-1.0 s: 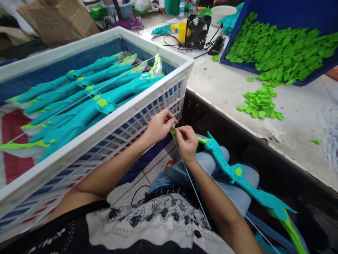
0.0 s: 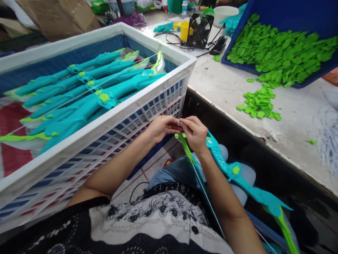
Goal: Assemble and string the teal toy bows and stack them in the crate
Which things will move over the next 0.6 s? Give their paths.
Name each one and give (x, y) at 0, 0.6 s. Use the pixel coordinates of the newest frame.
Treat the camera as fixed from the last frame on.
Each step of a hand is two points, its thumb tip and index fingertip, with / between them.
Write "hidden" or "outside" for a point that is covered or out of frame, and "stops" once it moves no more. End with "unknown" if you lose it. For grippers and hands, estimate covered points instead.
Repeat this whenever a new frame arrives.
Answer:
left hand: (179, 122)/(180, 123) (180, 130)/(182, 132)
right hand: (182, 123)/(177, 121) (183, 131)/(181, 132)

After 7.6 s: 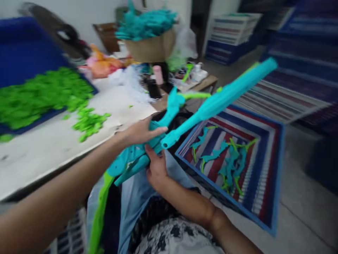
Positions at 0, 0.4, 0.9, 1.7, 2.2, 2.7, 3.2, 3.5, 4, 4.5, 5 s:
teal toy bow with green tips: (153, 134) (143, 150) (136, 162) (132, 161) (133, 162) (136, 160) (136, 160) (133, 161) (133, 164) (134, 161) (135, 160)
teal toy bow with green tips: (170, 140) (158, 167) (147, 175) (148, 188) stops
small green plastic cap: hidden hidden hidden hidden (99, 125) (112, 124) (125, 122) (126, 156) (133, 162) (132, 161) hidden
right hand: (149, 143)/(155, 136) (139, 166)/(134, 166) (130, 185)/(131, 196) (125, 168)/(125, 166) (100, 129)/(100, 126) (115, 129)/(121, 120) (125, 124)/(123, 122) (127, 154)/(125, 153) (133, 162)/(132, 160) (129, 159)/(127, 154) (96, 130)/(92, 127)

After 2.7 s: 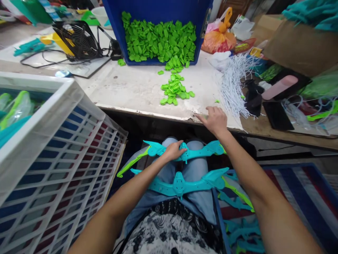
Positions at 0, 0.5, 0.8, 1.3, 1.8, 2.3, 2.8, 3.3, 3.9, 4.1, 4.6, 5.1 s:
small green plastic cap: (196, 108) (206, 115) (188, 147) (185, 154) (185, 152) hidden hidden hidden hidden hidden hidden hidden
small green plastic cap: hidden hidden hidden hidden hidden (180, 100) (188, 107) (188, 147) (187, 154) (187, 154) (187, 157) (186, 160)
left hand: (186, 149)/(183, 140) (183, 149)/(184, 144) (186, 144)/(186, 147) (189, 148)/(187, 150) (186, 149)/(185, 144) (185, 158)/(186, 147) (189, 151)/(183, 151) (190, 147)/(187, 150) (189, 150)/(187, 150) (189, 153)/(184, 150) (191, 152)/(182, 150) (192, 159)/(185, 150)
right hand: (197, 116)/(205, 110) (205, 116)/(204, 113) (191, 147)/(188, 144) (185, 155)/(185, 151) (185, 149)/(184, 142) (180, 102)/(177, 97) (188, 111)/(184, 105) (186, 151)/(186, 143) (184, 158)/(186, 151) (183, 156)/(187, 148) (184, 157)/(187, 144) (171, 105)/(172, 104)

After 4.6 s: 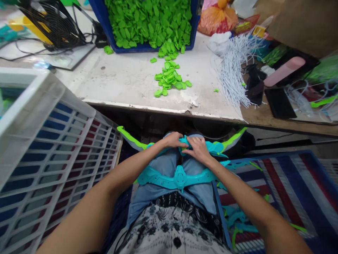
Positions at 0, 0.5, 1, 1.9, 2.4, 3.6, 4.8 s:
teal toy bow with green tips: (180, 179) (180, 179) (180, 179) (184, 173) (185, 169) (184, 171) (181, 177)
small green plastic cap: (185, 151) (184, 154) (182, 145) stops
small green plastic cap: hidden (164, 93) (191, 98) (200, 140) (199, 162) hidden (182, 176)
left hand: (189, 146)/(180, 144) (190, 153)/(183, 144) (180, 159)/(184, 151) (181, 179)/(184, 168) (182, 176)/(182, 168) (183, 176)/(182, 166) (186, 168)/(182, 169)
right hand: (182, 151)/(185, 138) (166, 97)/(167, 96) (193, 93)/(194, 98) (199, 144)/(200, 138) (197, 168)/(198, 160) (186, 173)/(186, 162) (184, 181)/(181, 175)

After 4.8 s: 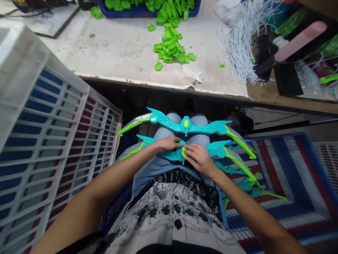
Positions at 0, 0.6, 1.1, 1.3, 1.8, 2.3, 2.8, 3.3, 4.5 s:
teal toy bow with green tips: (182, 153) (180, 151) (174, 144) (175, 145) (175, 145) (175, 144) (183, 146) stops
small green plastic cap: (184, 152) (180, 153) (175, 145) (176, 146) (176, 145) (175, 145) (187, 145) stops
white bow string: hidden hidden hidden hidden hidden hidden (256, 128) (253, 128) (243, 122)
white bow string: hidden hidden hidden hidden hidden hidden (246, 129) (236, 132) (178, 168)
left hand: (187, 145)/(183, 148) (185, 149)/(183, 146) (179, 141)/(177, 136) (178, 140)/(177, 134) (179, 140)/(178, 134) (178, 140)/(176, 133) (213, 161)/(210, 156) (230, 170)/(232, 168) (140, 172)/(136, 174)
right hand: (186, 156)/(182, 151) (179, 156)/(181, 142) (240, 93)/(238, 93) (249, 87)/(246, 88) (241, 80)/(242, 78) (246, 87)/(251, 85) (258, 172)/(253, 171) (252, 175)/(247, 172) (253, 175)/(247, 173)

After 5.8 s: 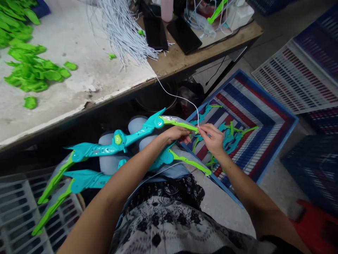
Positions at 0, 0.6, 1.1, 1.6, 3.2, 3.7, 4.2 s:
teal toy bow with green tips: (119, 141) (119, 141) (120, 139) (128, 138) (133, 135) (133, 135) hidden
small green plastic cap: (118, 140) (118, 139) (119, 137) (127, 135) hidden hidden hidden
white bow string: (178, 97) (179, 95) (169, 103) (146, 133) (80, 173) (82, 172) (84, 173)
left hand: (193, 133)/(193, 137) (192, 131)/(193, 135) (198, 130)/(198, 133) (70, 135)/(73, 143) outside outside outside
right hand: (200, 130)/(196, 128) (200, 129)/(197, 126) (198, 129)/(195, 124) (197, 130)/(207, 113) (116, 147)/(108, 145) (116, 146)/(107, 145) unknown

